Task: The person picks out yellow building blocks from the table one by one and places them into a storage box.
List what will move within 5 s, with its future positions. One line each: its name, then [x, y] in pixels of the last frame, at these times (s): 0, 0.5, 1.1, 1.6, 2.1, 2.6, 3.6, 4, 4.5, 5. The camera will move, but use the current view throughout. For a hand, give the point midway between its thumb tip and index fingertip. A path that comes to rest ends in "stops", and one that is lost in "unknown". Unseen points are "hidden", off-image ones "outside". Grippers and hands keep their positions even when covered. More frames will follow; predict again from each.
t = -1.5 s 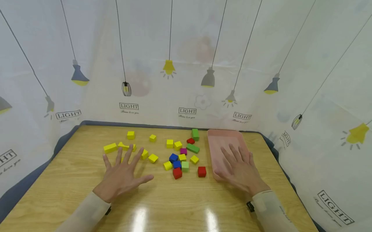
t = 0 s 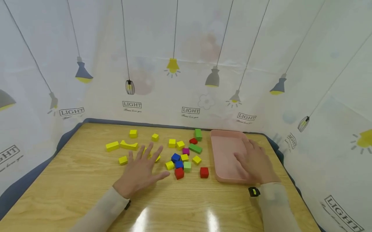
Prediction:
yellow block: [170, 166] [170, 166] [170, 166] [172, 166] [169, 166] [180, 158] [246, 166] [245, 170] [244, 175] [244, 175]
left hand: [167, 158] [173, 159] [173, 164] [174, 166] [172, 163] [184, 157] [243, 164] [244, 165] [226, 153] [207, 148]
right hand: [237, 143] [246, 147] [249, 153] stops

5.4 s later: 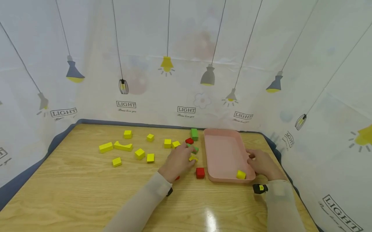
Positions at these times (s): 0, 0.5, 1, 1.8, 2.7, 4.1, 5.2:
yellow block: [193, 159] [194, 159] [194, 158] [197, 155] [213, 157] [234, 173] [230, 175]
left hand: [196, 154] [197, 158] [197, 158] [200, 154] [215, 157] [234, 171] [220, 162]

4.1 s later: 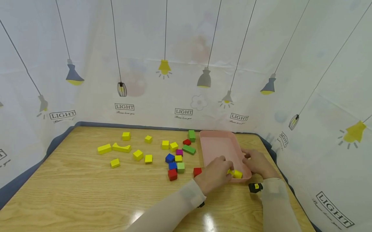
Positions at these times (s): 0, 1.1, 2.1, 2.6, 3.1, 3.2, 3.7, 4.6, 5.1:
yellow block: [174, 146] [174, 146] hidden hidden [177, 146] [177, 146] [176, 145] [190, 146] [202, 153]
left hand: [230, 170] [217, 161] [187, 145] [182, 144] [179, 145] [178, 145] [178, 145] [193, 146] [205, 153]

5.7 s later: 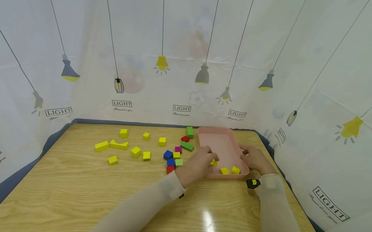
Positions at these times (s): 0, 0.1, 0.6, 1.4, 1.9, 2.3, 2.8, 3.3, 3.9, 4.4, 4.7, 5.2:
yellow block: [214, 163] [215, 165] [216, 170] [212, 171] stops
left hand: [214, 163] [215, 164] [217, 168] [209, 160] [196, 152] [183, 147] [167, 144] [152, 145] [147, 148] stops

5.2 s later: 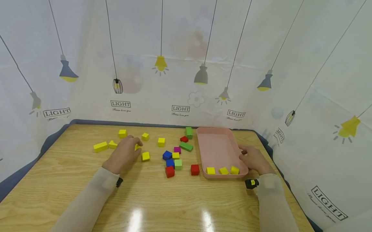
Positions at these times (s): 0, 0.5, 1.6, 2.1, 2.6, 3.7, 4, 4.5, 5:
yellow block: [137, 147] [142, 146] [169, 144] [186, 148] [200, 150] [216, 161] stops
left hand: [145, 146] [150, 145] [174, 142] [190, 145] [203, 148] [215, 152] [208, 149] [190, 149] [183, 151]

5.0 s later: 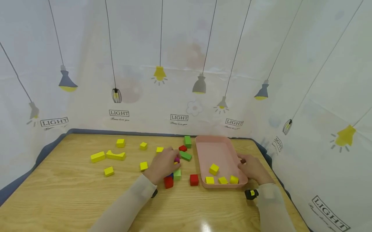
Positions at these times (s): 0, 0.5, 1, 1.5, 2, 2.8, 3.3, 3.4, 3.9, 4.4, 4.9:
yellow block: [175, 164] [176, 164] [175, 164] [175, 164] [178, 160] [191, 157] [202, 156] [203, 156] [209, 163] [209, 166] [206, 166]
left hand: [182, 160] [182, 163] [180, 165] [180, 164] [182, 160] [195, 155] [204, 156] [206, 156] [211, 163] [211, 166] [207, 164]

